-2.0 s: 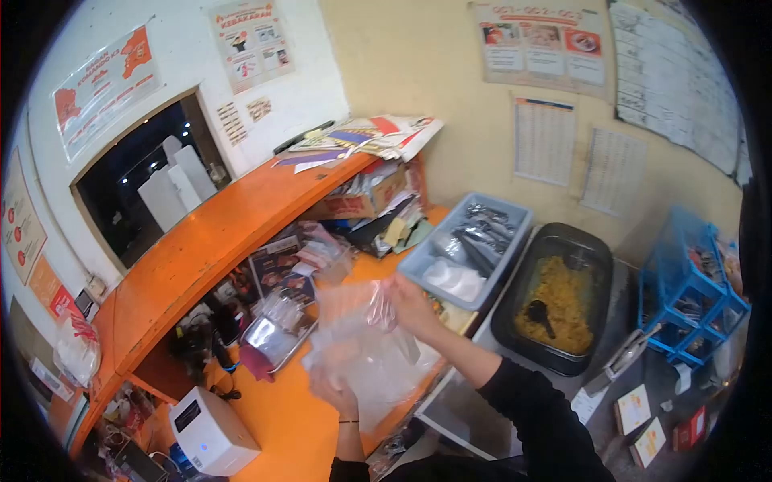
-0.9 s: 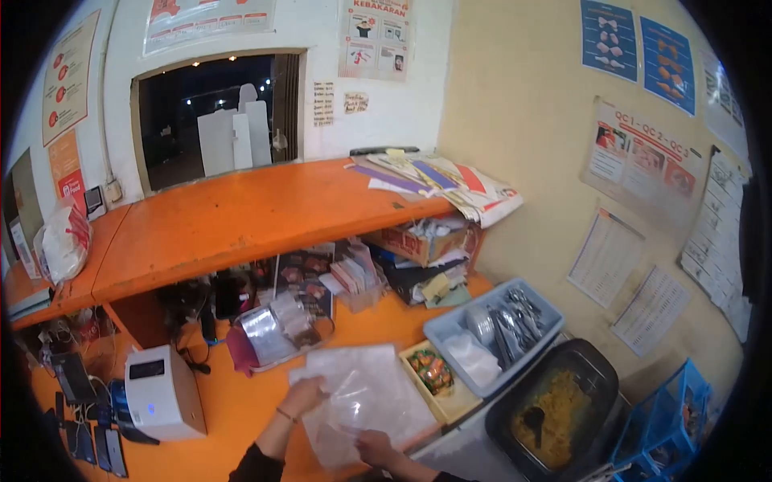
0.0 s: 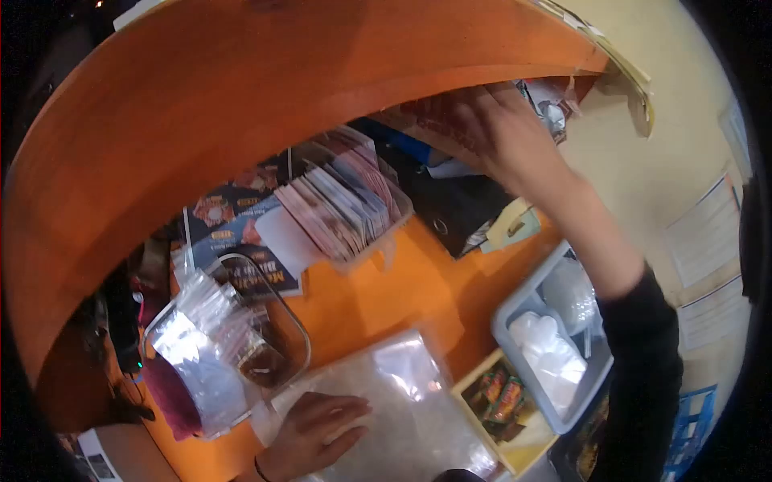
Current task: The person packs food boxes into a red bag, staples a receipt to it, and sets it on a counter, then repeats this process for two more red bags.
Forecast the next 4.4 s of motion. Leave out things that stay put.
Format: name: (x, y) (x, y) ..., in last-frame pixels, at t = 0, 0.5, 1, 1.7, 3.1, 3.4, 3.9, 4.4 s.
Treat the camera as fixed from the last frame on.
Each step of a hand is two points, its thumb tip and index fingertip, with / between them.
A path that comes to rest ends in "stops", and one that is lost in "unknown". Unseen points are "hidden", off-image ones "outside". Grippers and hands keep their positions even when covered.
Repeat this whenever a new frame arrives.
left hand: (367, 434)/(367, 412) (347, 423)/(350, 409) (344, 455)/(340, 440) outside outside outside outside outside
right hand: (475, 120)/(464, 89) (381, 52)/(371, 32) (392, 105)/(383, 80) unknown

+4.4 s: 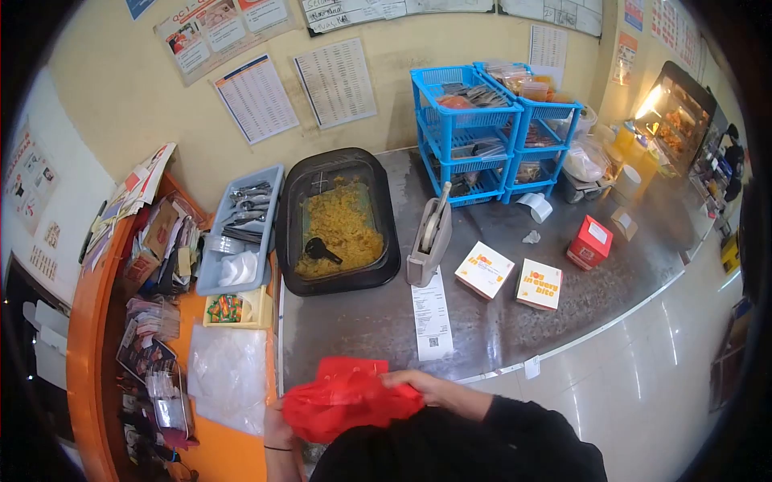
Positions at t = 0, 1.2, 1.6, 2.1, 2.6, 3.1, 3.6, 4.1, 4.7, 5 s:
red fabric tote bag: (350, 398) (350, 332) (339, 328) (339, 329) (328, 330) (325, 324) (346, 328) (347, 337) (344, 327) (344, 338)
left hand: (289, 395)/(308, 388) (313, 330)/(321, 323) (313, 328)/(316, 319) (278, 330)/(291, 322) (334, 356)/(334, 332) (340, 353)/(327, 330) (319, 356)/(322, 342) (341, 346)/(331, 335) (336, 347)/(339, 336) (335, 374)/(342, 346)
right hand: (384, 394)/(369, 387) (325, 370)/(326, 361) (332, 332)/(329, 326) (362, 330)/(360, 318) (330, 373)/(327, 364) (358, 318)/(383, 315) (395, 322)/(391, 324) (343, 346)/(343, 325) (339, 345)/(340, 331) (358, 383)/(340, 338)

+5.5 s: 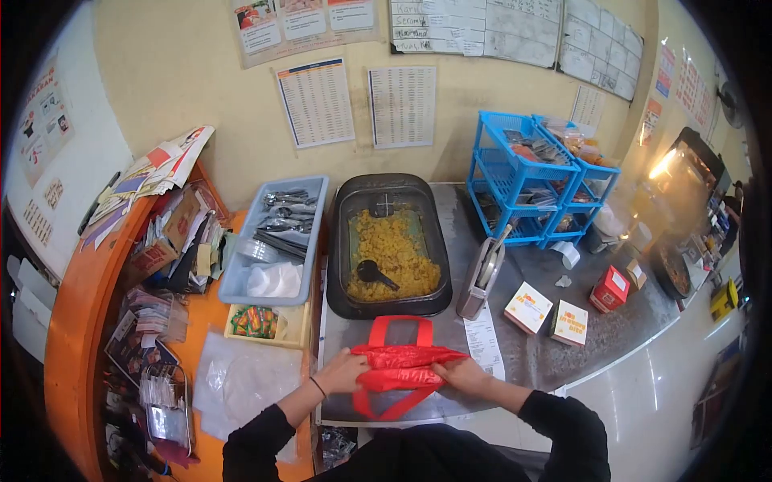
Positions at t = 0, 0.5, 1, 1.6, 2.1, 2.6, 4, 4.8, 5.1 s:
red fabric tote bag: (404, 366) (398, 373) (412, 361) (411, 359) (429, 372) (415, 373) (418, 368) stops
red food box with white label: (609, 289) (609, 289) (609, 289) (609, 290) (502, 319) (431, 350) (429, 350) (445, 341) (445, 341)
white food box with orange print: (527, 308) (527, 308) (527, 308) (527, 308) (527, 308) (527, 308) (527, 308) (526, 304) (425, 370)
left hand: (368, 388)/(368, 369) (384, 383)/(384, 359) (391, 391)/(400, 354) (380, 356)/(341, 350) (394, 377)/(367, 366) (382, 392)/(367, 378) (422, 383)/(404, 354) (391, 381)/(369, 372) (386, 382)/(364, 370)
right hand: (443, 381)/(436, 365) (409, 380)/(403, 356) (442, 365)/(435, 325) (608, 297)/(610, 260) (513, 355)/(519, 286) (428, 369)/(440, 319) (420, 364)/(441, 321) (518, 316)/(533, 276) (449, 381)/(389, 351)

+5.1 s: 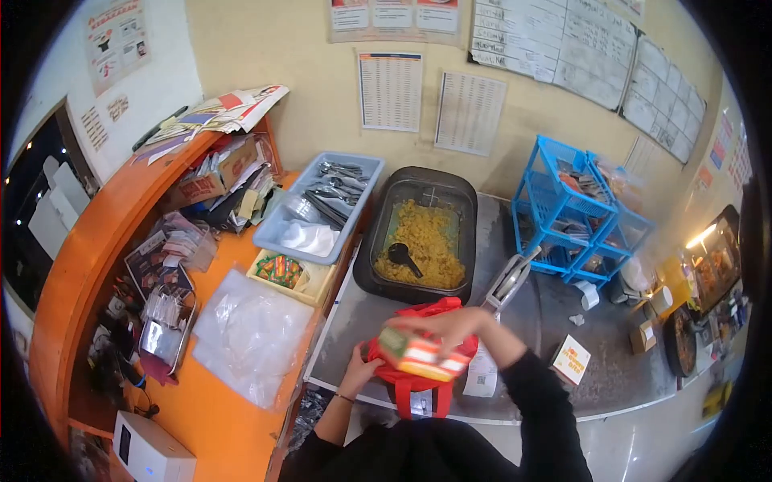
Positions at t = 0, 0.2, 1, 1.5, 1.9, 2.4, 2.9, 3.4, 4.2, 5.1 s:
red fabric tote bag: (420, 355) (419, 352) (414, 347) (414, 347) (419, 341) (420, 341) (413, 343) (414, 346) (414, 338) (413, 339)
white food box with orange print: (422, 352) (397, 352) (397, 350) (393, 346) (401, 341) (400, 343) hidden hidden hidden hidden
white food box with orange print: (569, 360) (569, 360) (569, 360) (569, 360) (569, 360) (561, 350) (399, 346) (391, 336) (399, 331) (402, 336)
left hand: (383, 358)/(366, 342) (377, 354)/(365, 341) (383, 368)/(374, 356) (376, 366)/(379, 366) (384, 354)/(368, 346) (383, 353)/(362, 329) (362, 334)/(368, 333) (375, 368)/(370, 352) (372, 318)/(371, 318) (522, 389)/(509, 378)
right hand: (441, 365)/(396, 321) (405, 363)/(370, 332) (414, 369)/(375, 332) (395, 355)/(387, 338) (446, 360)/(438, 333) (558, 373)/(569, 333) (416, 357)/(377, 323) (410, 360)/(382, 315) (400, 355)/(384, 335) (649, 350)/(666, 333)

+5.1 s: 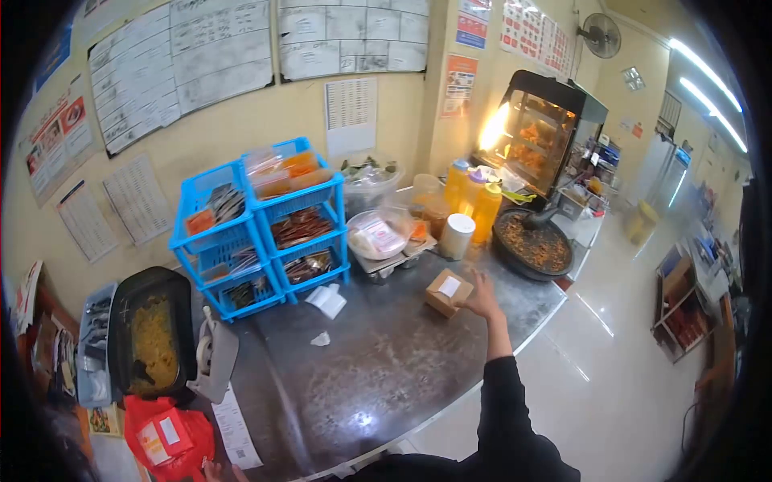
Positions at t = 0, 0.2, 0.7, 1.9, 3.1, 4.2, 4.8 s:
red fabric tote bag: (169, 440) (169, 440) (169, 440) (161, 438) (134, 422) stops
small brown cardboard box: (448, 293) (445, 289) (231, 402) (132, 439) hidden (134, 431) (134, 431)
plastic-wrapped black spoons: hidden hidden hidden hidden (83, 341) hidden (120, 447)
left hand: (235, 466)/(208, 462) (237, 465)/(209, 456) outside (148, 461)/(157, 465) unknown
right hand: (456, 307)/(474, 271) (444, 308)/(455, 269) (260, 417)/(214, 364) (152, 457)/(122, 419) (83, 340)/(86, 342) (33, 348)/(34, 343) (147, 477)/(133, 459)

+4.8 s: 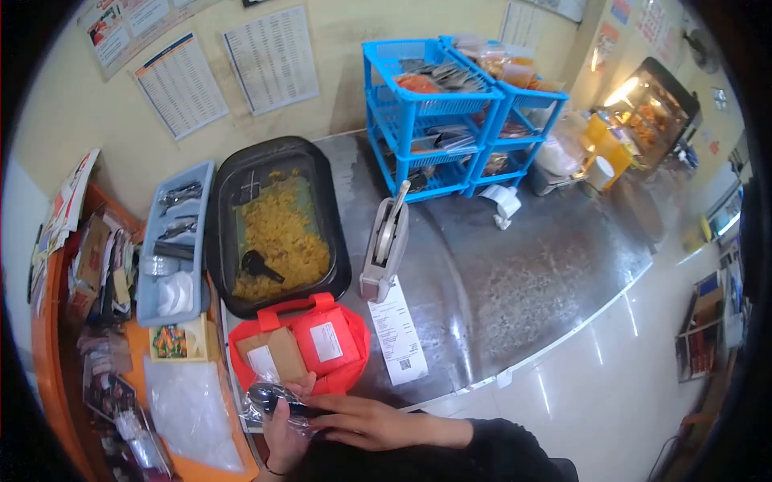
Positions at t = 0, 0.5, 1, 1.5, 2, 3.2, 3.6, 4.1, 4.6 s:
red fabric tote bag: (299, 349) (299, 349) (299, 349) (299, 349) (301, 354) (276, 390) (297, 366) (266, 389) (184, 444)
plastic-wrapped black spoons: (280, 404) (262, 416) (262, 416) (332, 311) (316, 340) hidden hidden hidden hidden
left hand: (274, 400)/(288, 384) (244, 409)/(258, 396) (247, 412)/(263, 397) (355, 346)/(341, 289) (292, 307)/(283, 295) (243, 307)/(235, 295) (290, 403)/(291, 389) (301, 391)/(317, 373) (123, 334)/(124, 318)
right hand: (335, 439)/(316, 419) (413, 347)/(408, 333) (413, 348)/(408, 331) (378, 343)/(365, 310) (338, 352)/(330, 340) (292, 313)/(277, 302) (355, 410)/(355, 396) (279, 474)/(265, 458) (160, 481)/(151, 345)

